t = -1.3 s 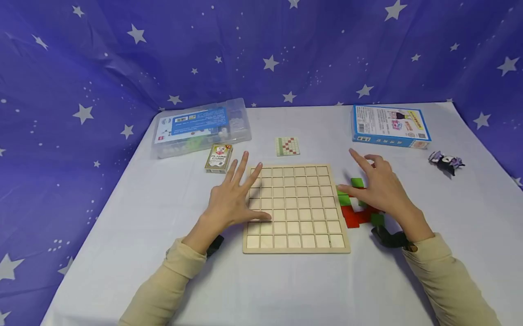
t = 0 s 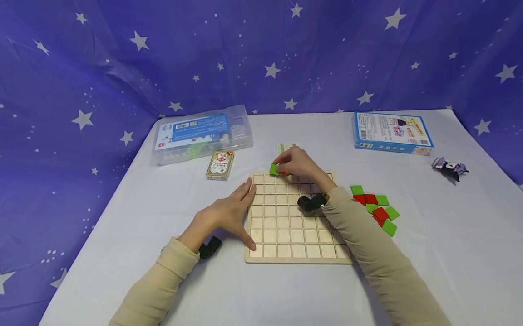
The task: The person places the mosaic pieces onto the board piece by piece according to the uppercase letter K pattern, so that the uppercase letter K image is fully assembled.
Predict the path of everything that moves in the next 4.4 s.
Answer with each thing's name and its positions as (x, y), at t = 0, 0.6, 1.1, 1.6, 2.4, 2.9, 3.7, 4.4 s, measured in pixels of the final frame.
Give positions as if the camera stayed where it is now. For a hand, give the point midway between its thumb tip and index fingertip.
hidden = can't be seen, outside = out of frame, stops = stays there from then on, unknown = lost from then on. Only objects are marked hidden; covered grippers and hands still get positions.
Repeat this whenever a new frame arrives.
green square tile: (275, 169) (269, 178) stops
green square tile: (357, 190) (357, 190) (357, 190) (357, 190) (347, 195) (343, 181) (339, 179) (329, 171)
right hand: (275, 167) (270, 176) (297, 170) (362, 174) (352, 197) (343, 180) (339, 176) (330, 169)

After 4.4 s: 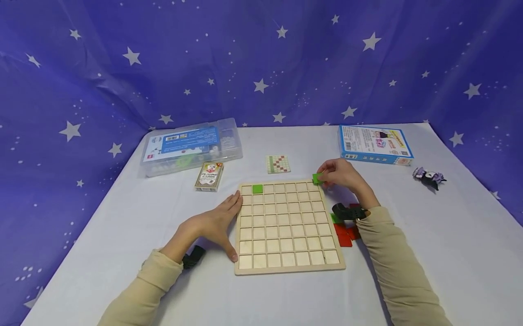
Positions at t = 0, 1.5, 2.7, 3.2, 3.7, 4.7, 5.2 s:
green square tile: (316, 179) (256, 199) stops
green square tile: (366, 207) (366, 207) (366, 207) (366, 207) (368, 211) (366, 201) (360, 197)
right hand: (317, 177) (257, 196) (311, 180) (371, 195) (366, 212) (366, 200) (363, 196)

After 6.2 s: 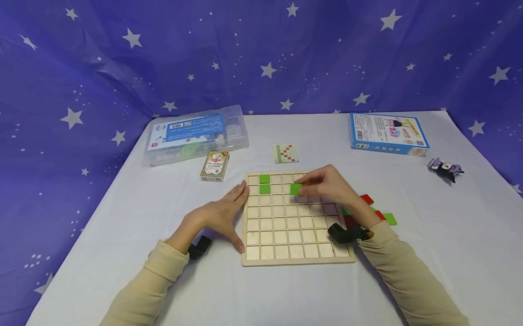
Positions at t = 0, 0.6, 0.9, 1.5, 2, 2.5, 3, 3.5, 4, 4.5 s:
green square tile: (296, 189) (265, 198) stops
green square tile: (368, 211) (368, 211) (368, 211) (368, 211) (368, 211) (368, 211) (368, 211) (365, 211) (366, 209) (345, 197)
right hand: (297, 188) (264, 196) (264, 198) (262, 201) (265, 198) (349, 189) (375, 213) (366, 215) (363, 214) (346, 196)

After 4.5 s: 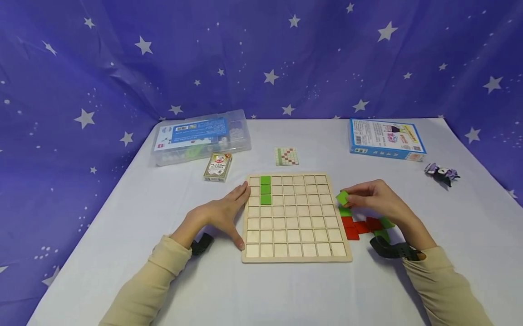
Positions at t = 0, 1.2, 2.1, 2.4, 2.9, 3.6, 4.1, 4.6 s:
green square tile: (343, 197) (266, 210) stops
green square tile: (386, 220) (386, 220) (386, 220) (386, 221) (385, 222) (391, 221) (391, 209) (381, 194)
right hand: (344, 197) (267, 207) (273, 201) (325, 195) (388, 219) (386, 225) (389, 212) (379, 190)

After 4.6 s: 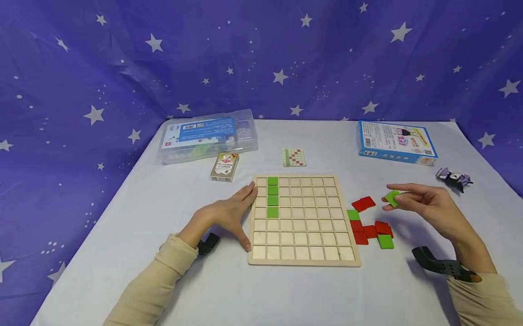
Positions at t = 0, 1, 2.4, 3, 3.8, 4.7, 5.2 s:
green square tile: (392, 197) (271, 216) (271, 223) stops
green square tile: (353, 215) (353, 215) (353, 215) (353, 215) (353, 215) (355, 203) (348, 195)
right hand: (390, 193) (273, 216) (274, 223) (272, 228) (345, 199) (356, 200) (350, 199)

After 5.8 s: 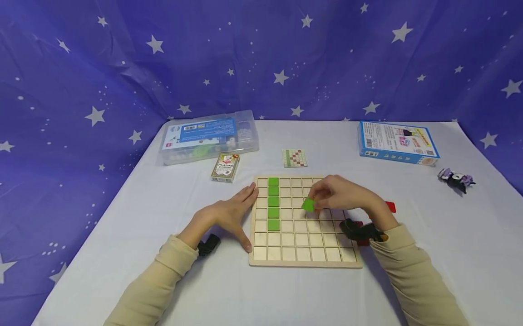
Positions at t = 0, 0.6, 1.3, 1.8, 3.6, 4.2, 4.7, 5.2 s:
green square tile: (308, 205) (275, 236) stops
green square tile: (387, 243) (387, 243) (387, 243) (387, 243) (409, 227) (357, 209) (298, 221) (274, 254)
right hand: (313, 207) (276, 235) (276, 239) (275, 241) (400, 232) (352, 210) (299, 223) (272, 254)

